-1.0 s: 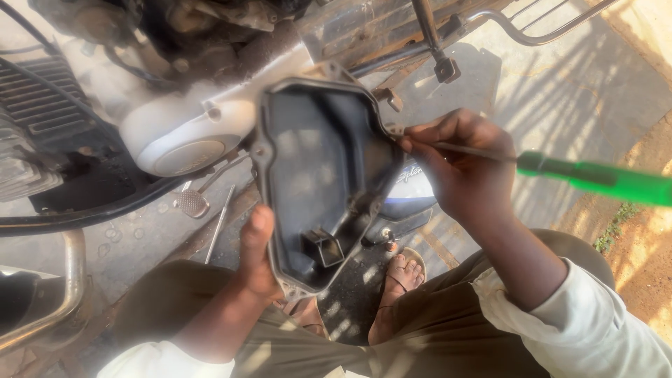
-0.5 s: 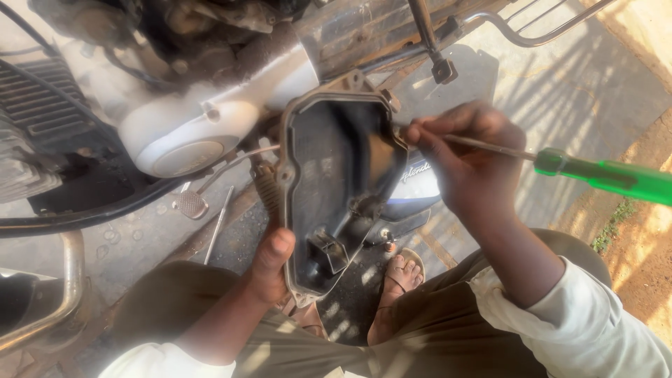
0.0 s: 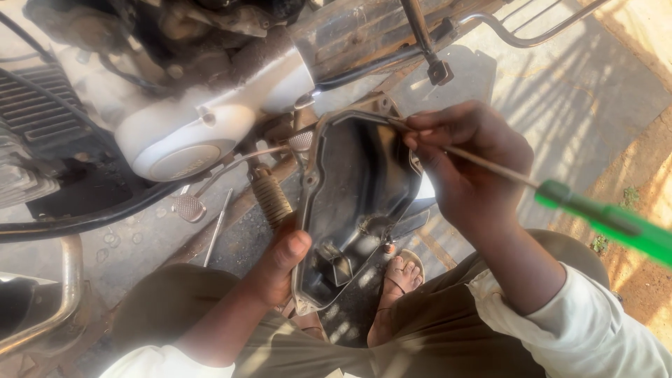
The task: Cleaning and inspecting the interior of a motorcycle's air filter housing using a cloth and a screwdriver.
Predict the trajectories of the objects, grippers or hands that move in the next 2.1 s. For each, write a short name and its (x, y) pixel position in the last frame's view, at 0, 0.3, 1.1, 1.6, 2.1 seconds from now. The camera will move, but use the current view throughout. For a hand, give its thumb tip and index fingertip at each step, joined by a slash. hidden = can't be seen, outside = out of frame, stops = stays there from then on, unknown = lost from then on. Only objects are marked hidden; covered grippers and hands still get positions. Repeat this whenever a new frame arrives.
black air filter housing cover: (354, 203) (357, 202) (340, 199) (356, 198) (344, 195)
green-handled screwdriver: (551, 193) (551, 203) (557, 186) (593, 156) (539, 155)
left hand: (302, 244)/(339, 205) (310, 249)/(343, 195) (304, 247)/(328, 211) (310, 269)/(334, 206) (309, 266)/(342, 195)
right hand: (416, 137)/(430, 141) (412, 138)/(427, 145) (418, 138)/(434, 149) (449, 129)/(469, 130) (432, 125)/(444, 120)

